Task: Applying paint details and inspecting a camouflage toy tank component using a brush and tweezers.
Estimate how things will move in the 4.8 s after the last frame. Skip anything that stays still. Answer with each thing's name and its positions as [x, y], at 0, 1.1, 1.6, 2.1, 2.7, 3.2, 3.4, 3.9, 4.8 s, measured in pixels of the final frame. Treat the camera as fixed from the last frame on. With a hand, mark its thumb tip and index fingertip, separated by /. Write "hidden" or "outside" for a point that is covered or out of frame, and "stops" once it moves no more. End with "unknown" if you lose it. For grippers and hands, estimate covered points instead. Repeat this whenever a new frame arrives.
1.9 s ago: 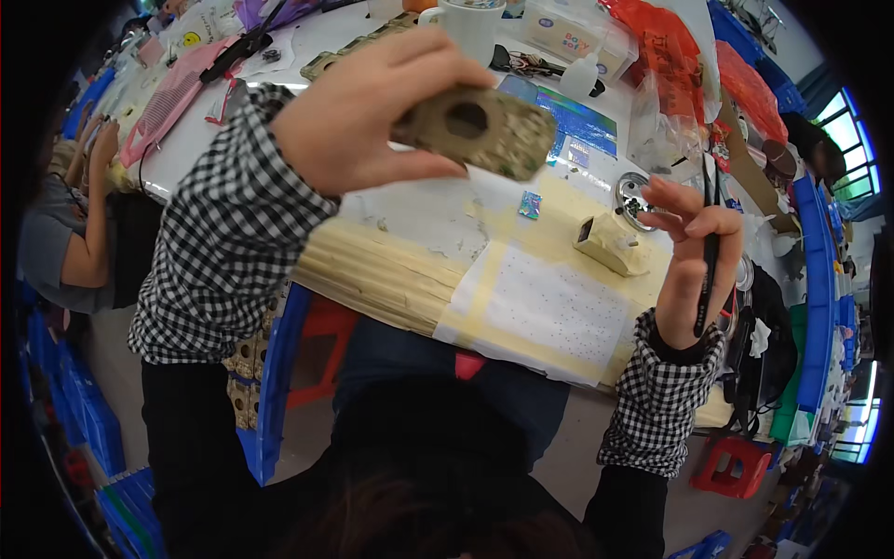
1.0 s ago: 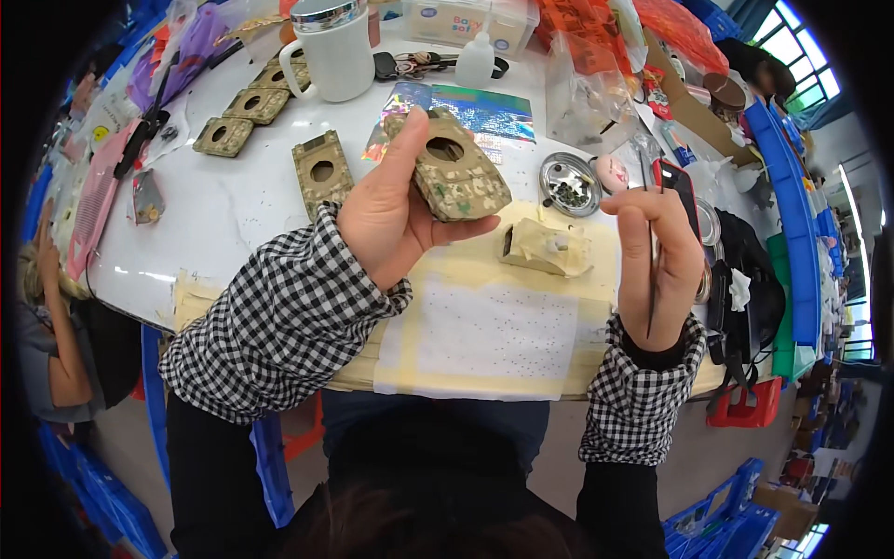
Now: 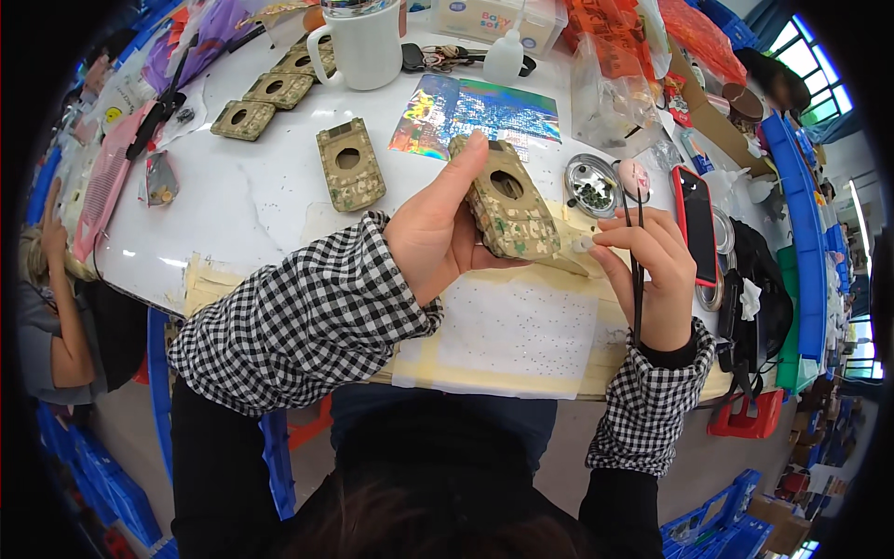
camouflage toy tank hull: [508, 200] [528, 219] [528, 219] [523, 211] [508, 196] [522, 210] [523, 245] [517, 251] [502, 208]
black tweezers: [637, 266] [656, 268] [654, 269] [689, 273] [664, 307] [668, 307] [637, 273] [629, 250] [640, 288]
small thin applicator with yellowish handle: [592, 247] [598, 237] [597, 236] [645, 230] [592, 243] stops
left hand: [473, 130]/[529, 157] [502, 159]/[525, 161] [498, 160]/[526, 162] [499, 154]/[519, 156] [481, 146]/[520, 149] [504, 165]/[517, 145] [519, 170]/[540, 189] [515, 180]/[518, 207] [483, 145]/[495, 171]
right hand: [600, 251]/[612, 239] [608, 233]/[615, 227] [605, 230]/[611, 227] [669, 224]/[652, 224] [635, 262]/[645, 229] [629, 295]/[645, 244] [589, 255]/[594, 204] [587, 233]/[586, 192] [638, 302]/[620, 254]

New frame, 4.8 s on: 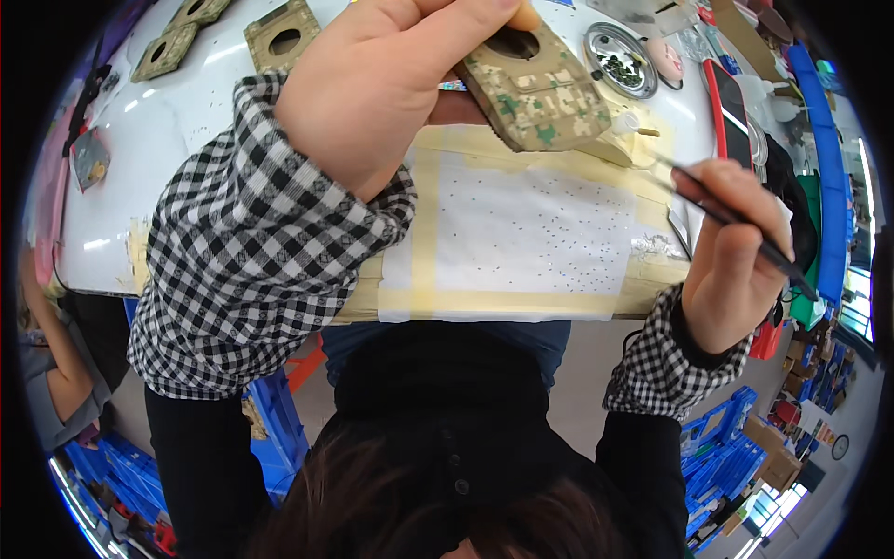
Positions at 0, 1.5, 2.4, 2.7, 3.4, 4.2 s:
camouflage toy tank hull: [531, 81] [546, 92] [541, 90] stops
black tweezers: [736, 224] [604, 227] [602, 221] [604, 220] [609, 219] [596, 214]
left hand: outside/[516, 28] outside/[537, 40] unknown
right hand: [737, 247]/[705, 167] [541, 224]/[545, 206] [541, 216]/[542, 203] unknown

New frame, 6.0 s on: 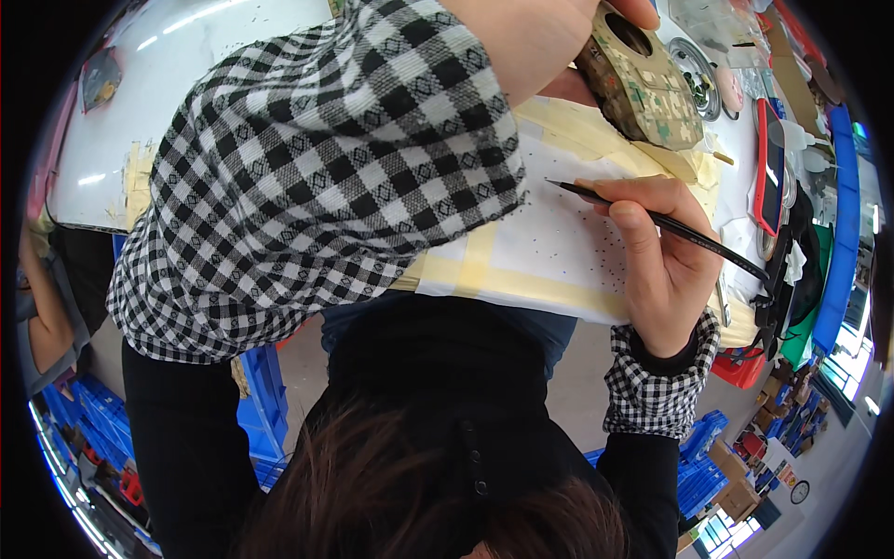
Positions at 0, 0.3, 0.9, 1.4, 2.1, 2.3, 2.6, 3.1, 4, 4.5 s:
camouflage toy tank hull: hidden [640, 77] [640, 74] [639, 72] [647, 77] [655, 97] [655, 101] [650, 89] stops
black tweezers: hidden hidden [664, 219] [679, 218] [842, 214] [823, 210] [816, 218] [807, 213] stops

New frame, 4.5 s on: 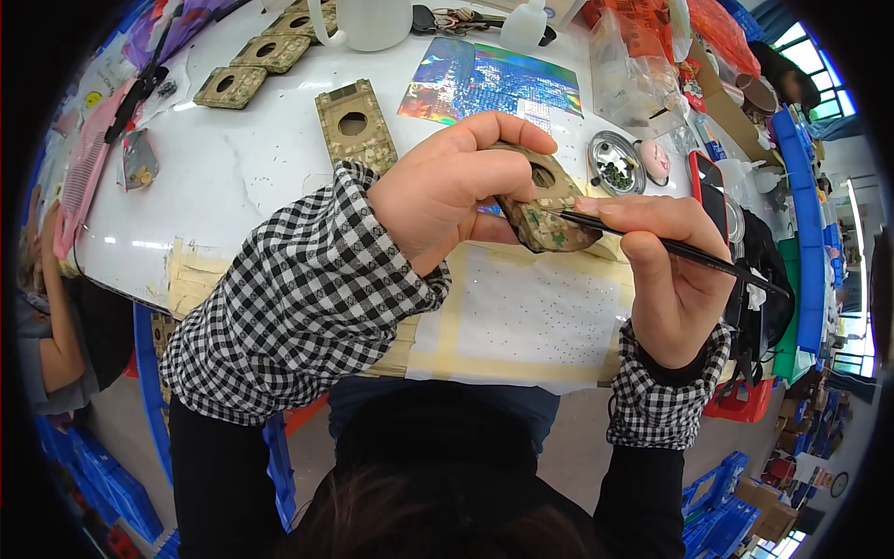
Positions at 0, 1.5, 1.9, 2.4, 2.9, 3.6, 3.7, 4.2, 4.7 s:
camouflage toy tank hull: [548, 200] [550, 196] [571, 180] [550, 164] [547, 170] [565, 189] [570, 193] stops
black tweezers: [677, 246] [692, 241] [735, 253] [695, 294] [667, 284] [711, 290] [699, 278] [693, 264] [719, 271]
small thin applicator with yellowish handle: [634, 234] [634, 234] [634, 234] [634, 234] [634, 234] [649, 226] [642, 215] [631, 208] [670, 214]
left hand: [531, 177]/[547, 148] [542, 176]/[549, 150] [553, 134]/[542, 100] [511, 94]/[538, 98] [512, 100]/[553, 114] [535, 112]/[557, 123] [538, 114]/[558, 126] stops
right hand: [612, 237]/[608, 209] [636, 231]/[629, 206] [701, 223]/[690, 195] [670, 250]/[679, 228] [637, 249]/[652, 235] [654, 235]/[665, 205] [645, 219]/[650, 196] [643, 209]/[643, 193] [696, 215]/[681, 199]

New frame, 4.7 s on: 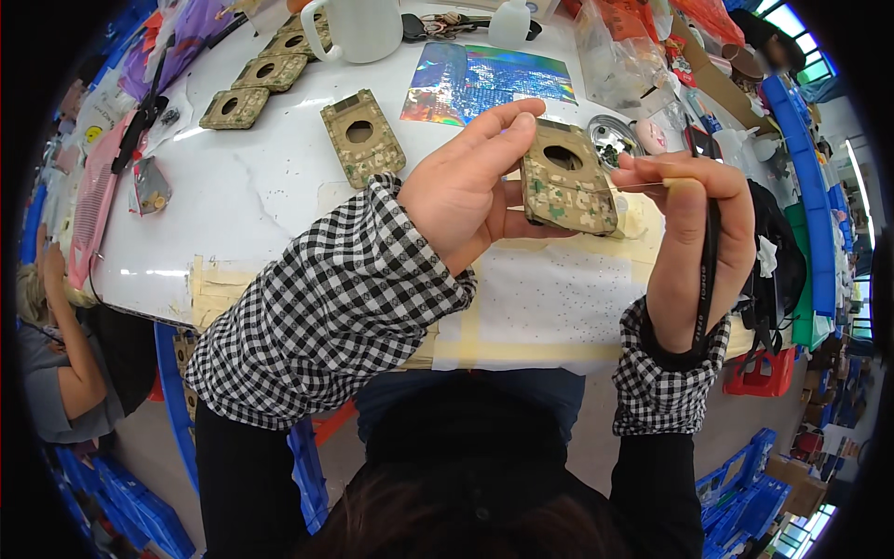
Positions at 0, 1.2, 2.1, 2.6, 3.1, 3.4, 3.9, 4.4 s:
camouflage toy tank hull: [566, 176] [522, 165] [522, 164] [522, 164] [522, 165] [522, 165] [528, 170] [535, 173]
black tweezers: [710, 231] [684, 280] [679, 277] [679, 278] [677, 278] [678, 277] [719, 205] [678, 185]
small thin applicator with yellowish handle: [658, 183] [608, 196] [608, 196] [608, 196] [608, 196] [608, 196] hidden hidden
left hand: [528, 108]/[548, 112] [486, 112]/[521, 117] [485, 111]/[523, 119] [482, 110]/[521, 119] [484, 110]/[523, 120] [485, 112]/[520, 121] [485, 108]/[506, 113] [497, 114]/[511, 123]
right hand: [680, 180]/[665, 167] [654, 271]/[643, 260] [649, 266]/[635, 266] [650, 266]/[637, 266] [648, 266]/[635, 266] [653, 266]/[637, 266] [678, 198]/[655, 189] [617, 179]/[597, 172]

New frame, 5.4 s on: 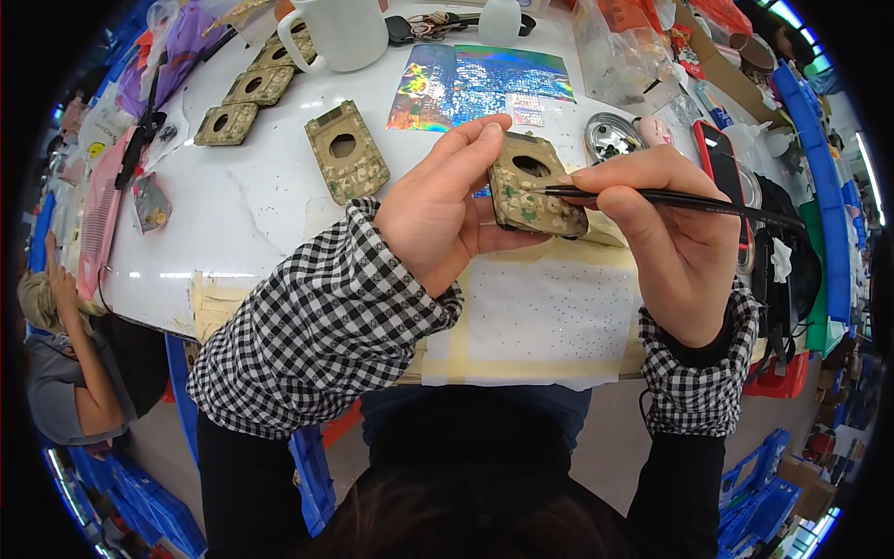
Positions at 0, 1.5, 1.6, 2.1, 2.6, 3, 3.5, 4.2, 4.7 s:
black tweezers: [677, 200] [673, 199] [673, 200] [672, 201] [672, 201] [671, 200] [676, 195] [759, 189] [736, 186]
right hand: [602, 196]/[585, 181] [605, 194]/[584, 181] [604, 196]/[585, 182] [600, 197]/[584, 182] [602, 200]/[584, 182] [600, 197]/[583, 178] [620, 194]/[591, 164] [734, 161]/[753, 179] [703, 180]/[741, 184]

